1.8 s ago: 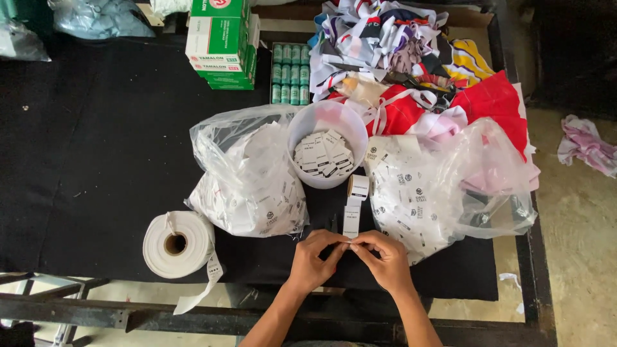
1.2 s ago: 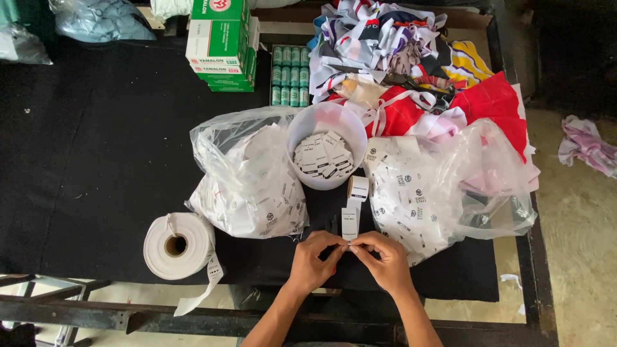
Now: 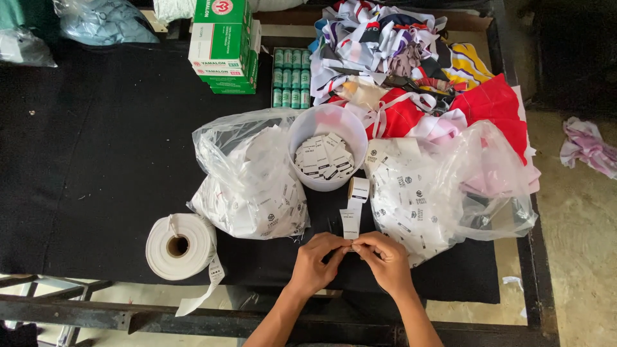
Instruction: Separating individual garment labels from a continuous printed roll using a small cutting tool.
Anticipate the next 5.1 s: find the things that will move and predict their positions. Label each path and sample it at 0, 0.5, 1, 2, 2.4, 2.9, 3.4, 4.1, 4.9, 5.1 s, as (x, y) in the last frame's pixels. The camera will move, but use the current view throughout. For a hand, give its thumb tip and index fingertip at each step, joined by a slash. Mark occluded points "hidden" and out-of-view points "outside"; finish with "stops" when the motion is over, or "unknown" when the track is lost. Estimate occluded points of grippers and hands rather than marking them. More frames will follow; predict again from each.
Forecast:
red and green thread snips: (334, 227) (334, 227) (332, 232) (320, 240) (327, 243) (332, 249) stops
left hand: (346, 250)/(350, 242) (343, 249)/(348, 247) (342, 248)/(346, 244) (319, 245)/(334, 232) (332, 246)/(341, 239) (338, 257)/(343, 241) (344, 257)/(346, 241) (345, 258)/(345, 242) (344, 255)/(350, 251) (344, 255)/(351, 250)
right hand: (355, 248)/(352, 246) (353, 250)/(352, 245) (361, 248)/(361, 236) (365, 254)/(361, 240) (362, 248)/(356, 240) (356, 253)/(352, 241) (358, 254)/(354, 241) (360, 254)/(357, 238) (356, 255)/(352, 236) (355, 255)/(352, 236)

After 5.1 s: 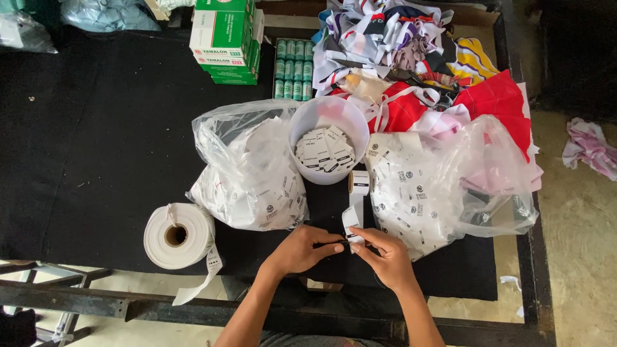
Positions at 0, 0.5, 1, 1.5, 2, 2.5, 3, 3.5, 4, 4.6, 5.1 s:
left hand: (342, 248)/(349, 242) (342, 248)/(349, 240) (342, 248)/(349, 241) (342, 248)/(346, 248) (342, 248)/(347, 247) (343, 249)/(348, 243) (342, 248)/(347, 245) (343, 248)/(347, 247) (343, 248)/(346, 248) (345, 249)/(336, 257) (344, 249)/(340, 255)

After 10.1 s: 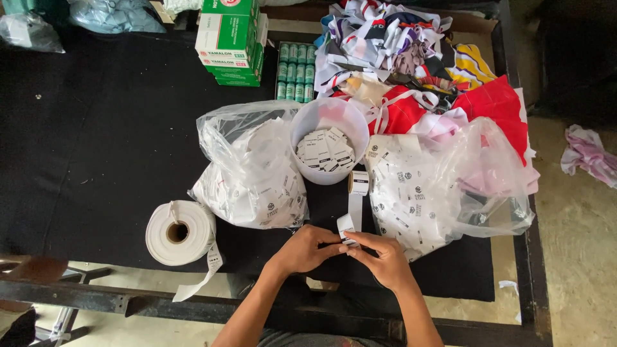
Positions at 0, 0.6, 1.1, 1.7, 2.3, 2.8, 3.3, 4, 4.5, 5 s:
red and green thread snips: (333, 244) (333, 244) (333, 243) (333, 242) (333, 241) (332, 242) (333, 226) (325, 236) stops
stack of cut white labels: hidden hidden hidden hidden hidden hidden (362, 226) (353, 233) (358, 242) (335, 240)
left hand: (348, 247)/(328, 257) (348, 247)/(334, 256) (347, 247)/(339, 256) (348, 246)/(337, 256) (348, 245)/(333, 257) (348, 246)/(341, 253) (336, 233)/(333, 207) (355, 238)/(348, 253) (361, 258)/(349, 268) (344, 256)/(335, 274)
right hand: (350, 251)/(345, 234) (350, 251)/(346, 233) (350, 251)/(346, 232) (350, 251)/(347, 232) (349, 251)/(344, 233) (350, 250)/(346, 230) (367, 239)/(362, 229) (366, 248)/(370, 226) (363, 245)/(355, 241) (338, 208)/(330, 196)

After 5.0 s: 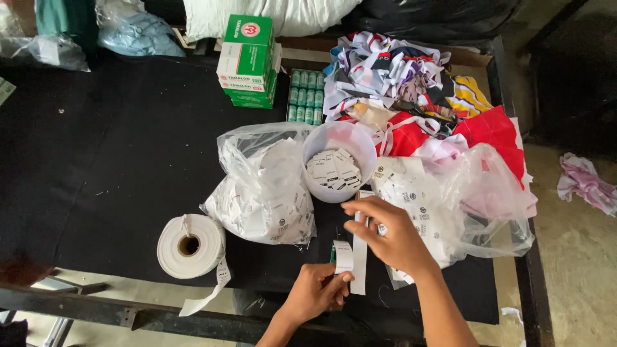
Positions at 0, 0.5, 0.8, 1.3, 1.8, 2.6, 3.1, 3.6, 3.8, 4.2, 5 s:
small roll of printed label tape: (360, 241) (360, 241) (360, 241) (360, 241) (360, 241) (360, 241) (366, 231) (364, 232) (361, 229) (361, 223) (360, 222)
stack of cut white labels: (343, 257) (348, 244) (347, 216) (317, 165) (316, 167) hidden hidden hidden hidden hidden hidden
left hand: (351, 273)/(342, 291) (348, 264)/(331, 277) (345, 260)/(343, 271) (326, 253)/(312, 277) (328, 252)/(311, 274) (324, 250)/(325, 252) (338, 273)/(360, 263) (353, 265)/(352, 244) (352, 264)/(346, 240) (348, 258)/(348, 243) (349, 260)/(350, 254)
right hand: (349, 225)/(341, 214) (348, 243)/(337, 236) (357, 209)/(353, 210) (333, 163)/(322, 169) (339, 165)/(318, 171) (353, 292)/(349, 264) (361, 305)/(358, 304) (369, 234)/(369, 214) (373, 242)/(378, 217) (359, 264)/(361, 261) (356, 262)/(353, 258)

